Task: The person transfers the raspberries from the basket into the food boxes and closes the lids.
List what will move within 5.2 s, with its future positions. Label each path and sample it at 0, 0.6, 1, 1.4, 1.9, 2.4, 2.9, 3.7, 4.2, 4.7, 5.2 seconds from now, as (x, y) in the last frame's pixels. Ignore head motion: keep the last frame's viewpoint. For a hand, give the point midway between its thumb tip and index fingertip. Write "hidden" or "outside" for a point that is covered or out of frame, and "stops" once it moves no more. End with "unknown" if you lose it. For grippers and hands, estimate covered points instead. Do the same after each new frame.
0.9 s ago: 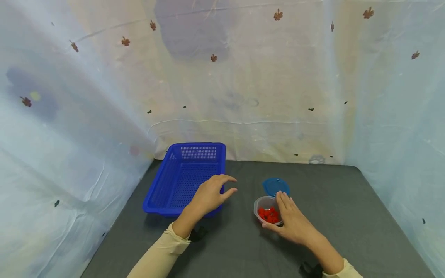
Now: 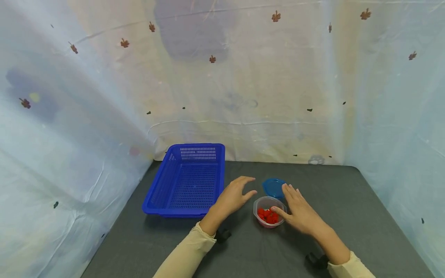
left hand: (253, 186) (259, 181) (259, 183) (260, 184) (263, 187) (263, 187) (263, 187) (263, 188) (263, 188) (264, 185) (263, 181)
right hand: (276, 198) (282, 189) (284, 190) (284, 190) (283, 188) (280, 187) (278, 189) (276, 190) (276, 190) (277, 189) (276, 186)

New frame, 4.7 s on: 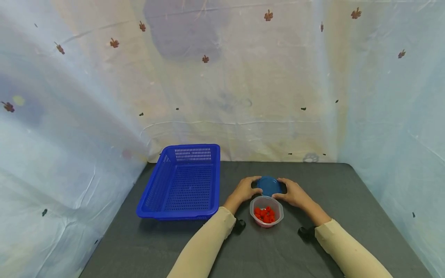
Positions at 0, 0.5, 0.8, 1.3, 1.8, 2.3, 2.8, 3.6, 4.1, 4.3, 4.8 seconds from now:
left hand: (259, 184) (259, 180) (258, 177) (256, 175) (255, 175) (256, 177) (258, 175) (261, 177) (262, 177) (262, 178) (260, 180)
right hand: (273, 188) (272, 185) (273, 183) (273, 182) (275, 177) (278, 178) (278, 179) (279, 184) stops

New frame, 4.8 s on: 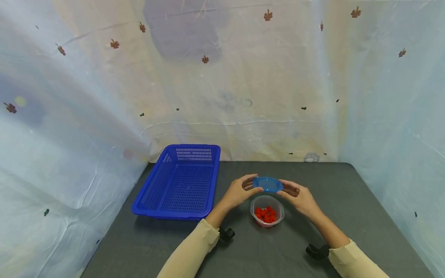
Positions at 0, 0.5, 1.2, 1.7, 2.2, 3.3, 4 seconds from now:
blue plastic lid: (268, 185) (267, 193) (267, 204) (267, 207) (267, 209) (267, 209) hidden
left hand: (258, 182) (257, 190) (257, 203) unknown
right hand: (277, 187) (276, 196) (276, 208) (276, 211) stops

